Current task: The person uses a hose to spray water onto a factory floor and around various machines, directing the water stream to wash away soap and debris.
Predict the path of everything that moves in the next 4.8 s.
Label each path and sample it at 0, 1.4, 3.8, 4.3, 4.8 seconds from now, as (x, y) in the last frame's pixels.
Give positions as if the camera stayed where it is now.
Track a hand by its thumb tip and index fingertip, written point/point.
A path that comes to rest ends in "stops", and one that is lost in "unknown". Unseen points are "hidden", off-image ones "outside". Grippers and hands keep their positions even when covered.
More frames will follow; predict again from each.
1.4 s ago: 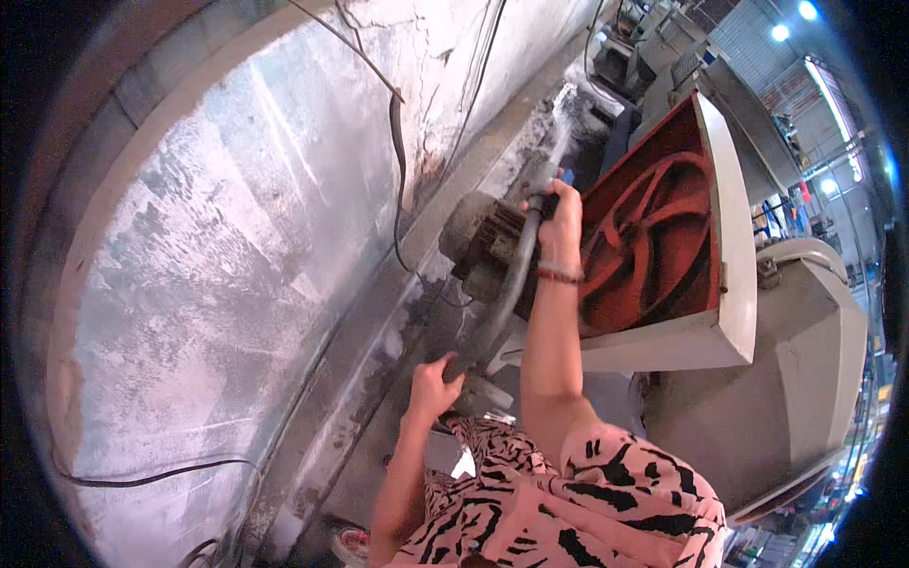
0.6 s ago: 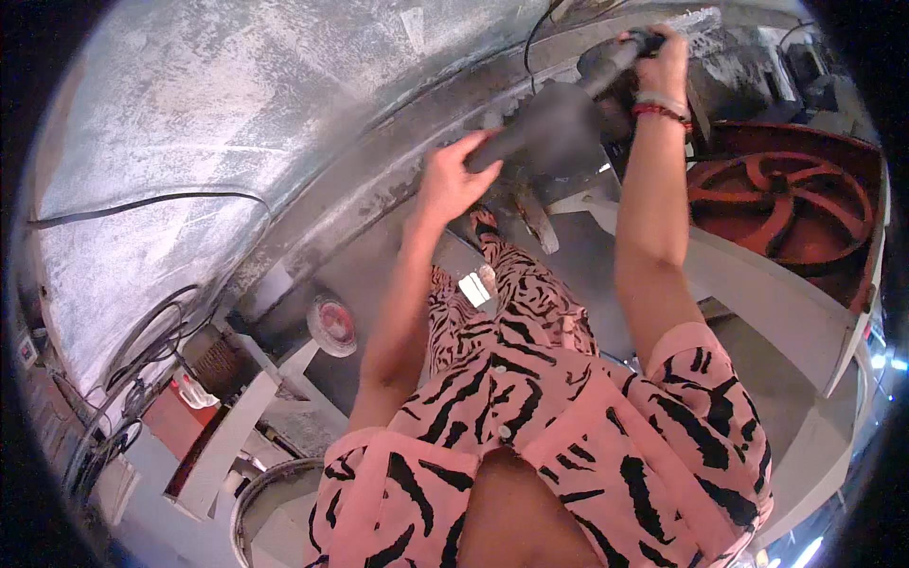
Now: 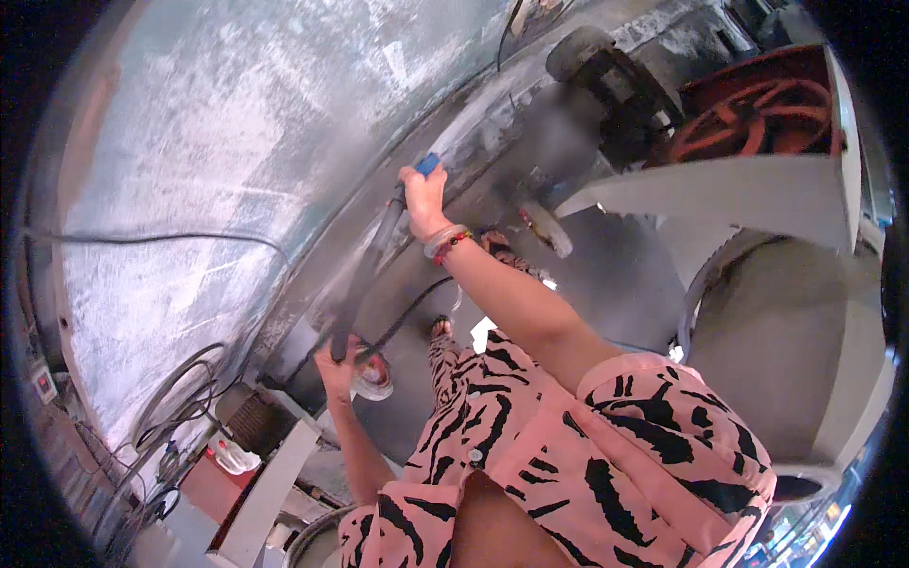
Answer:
dark gray hose with blue valve nozzle: (371, 258) (489, 403) hidden hidden (819, 467)
left hand: (356, 341)/(355, 341) (433, 436)/(441, 428) unknown
right hand: (406, 169)/(420, 158) (565, 367)/(562, 368) (654, 518)/(652, 516) (690, 511)/(688, 511) (804, 481)/(819, 459)

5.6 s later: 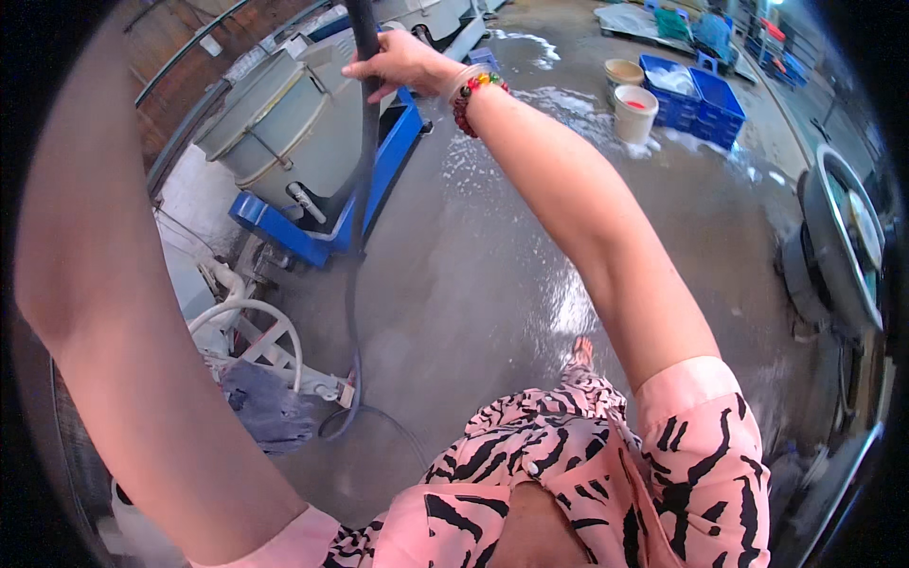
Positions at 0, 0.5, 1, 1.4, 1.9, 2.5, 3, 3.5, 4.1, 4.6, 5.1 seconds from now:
dark gray hose with blue valve nozzle: (369, 92) (399, 24) (430, 51) outside (458, 22) (462, 43) (552, 108) (556, 129) (605, 102) (653, 116) (680, 118)
left hand: (144, 141)/(143, 146) (187, 82)/(184, 86) (202, 43)/(199, 46) outside outside (446, 6)/(447, 11) (513, 101)/(517, 96) (521, 152)/(527, 150) (602, 87)/(598, 88) (648, 105)/(647, 105) (665, 109)/(669, 112)
right hand: (342, 74)/(353, 70) outside (381, 10)/(392, 14) (370, 37)/(380, 68) (492, 77)/(502, 79) (489, 94)/(486, 88) (586, 86)/(578, 93) (576, 80)/(567, 91) (586, 102)/(585, 105) (643, 116)/(642, 120) (680, 113)/(677, 117)

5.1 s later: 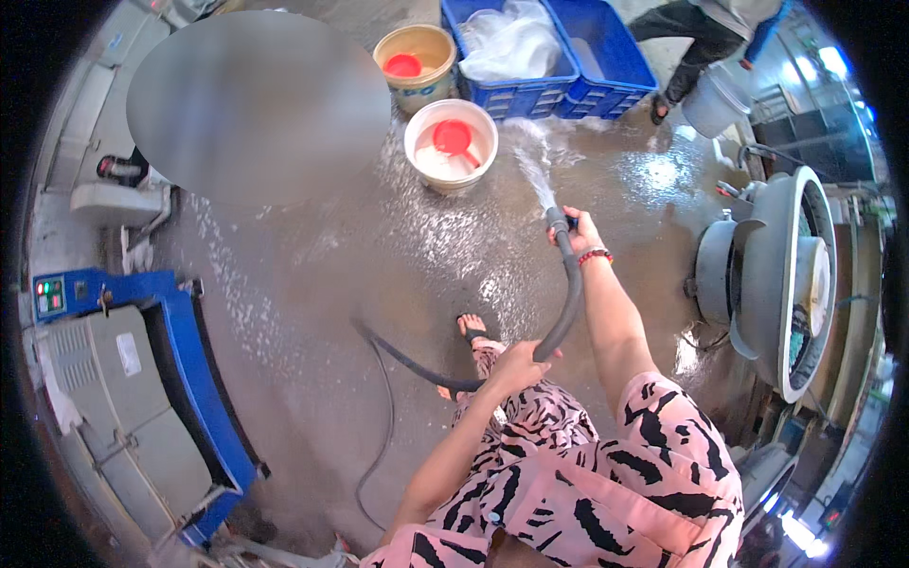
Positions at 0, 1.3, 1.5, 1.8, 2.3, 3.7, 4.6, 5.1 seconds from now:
dark gray hose with blue valve nozzle: (574, 298) (302, 242) (243, 239) (197, 207) (127, 181) (154, 165) (227, 51) (253, 26)
left hand: (549, 367)/(556, 355) (329, 301)/(318, 283) (272, 276)/(264, 262) (229, 218)/(221, 211) (148, 175)/(144, 173) (163, 168)/(163, 165) (212, 82)/(218, 75) (252, 42)/(253, 43)
right hand: (565, 206)/(557, 212) (442, 172)/(455, 170) (516, 176)/(522, 180) (465, 133)/(469, 136) (315, 66)/(314, 69) (256, 50)/(259, 54) (234, 35)/(234, 39) (247, 17)/(251, 19)

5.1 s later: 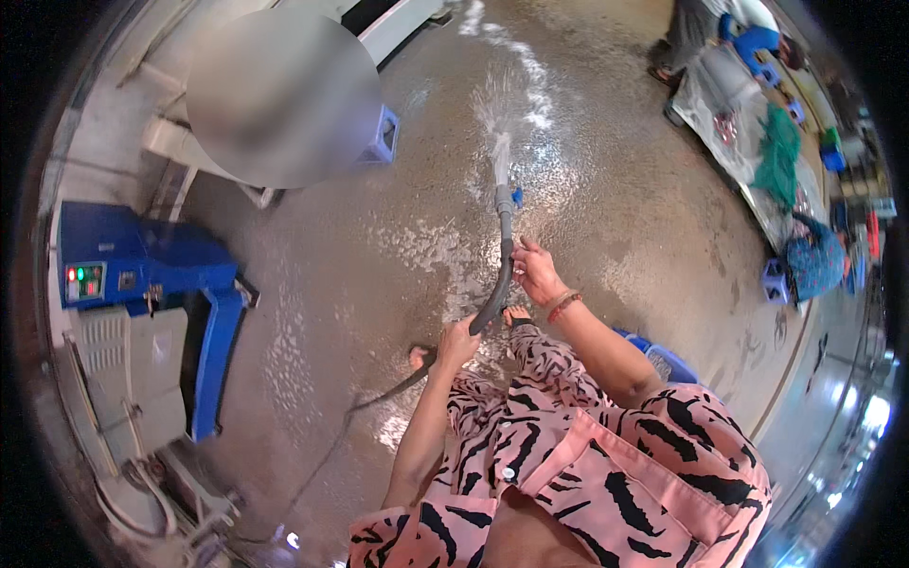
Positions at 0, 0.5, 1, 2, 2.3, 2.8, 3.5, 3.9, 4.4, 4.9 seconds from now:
dark gray hose with blue valve nozzle: (503, 287) (543, 284) (529, 272) (423, 367) (340, 386) (237, 370) (202, 322) (191, 348) (185, 345) (182, 365)
left hand: (481, 335)/(483, 319) (515, 335)/(517, 325) (511, 325)/(508, 306) (459, 407)/(438, 393) (375, 412)/(362, 400) (275, 396)/(262, 383) (234, 349)/(227, 341) (210, 370)/(200, 361) (205, 392)/(194, 384) (199, 419)/(188, 412)
right hand: (511, 256)/(511, 242) (539, 273)/(537, 252) (525, 260)/(522, 227) (400, 355)/(400, 355) (309, 373)/(312, 370) (200, 361)/(199, 351) (172, 314)/(172, 298) (165, 273)/(153, 277) (153, 292)/(148, 293) (153, 319)/(155, 305)

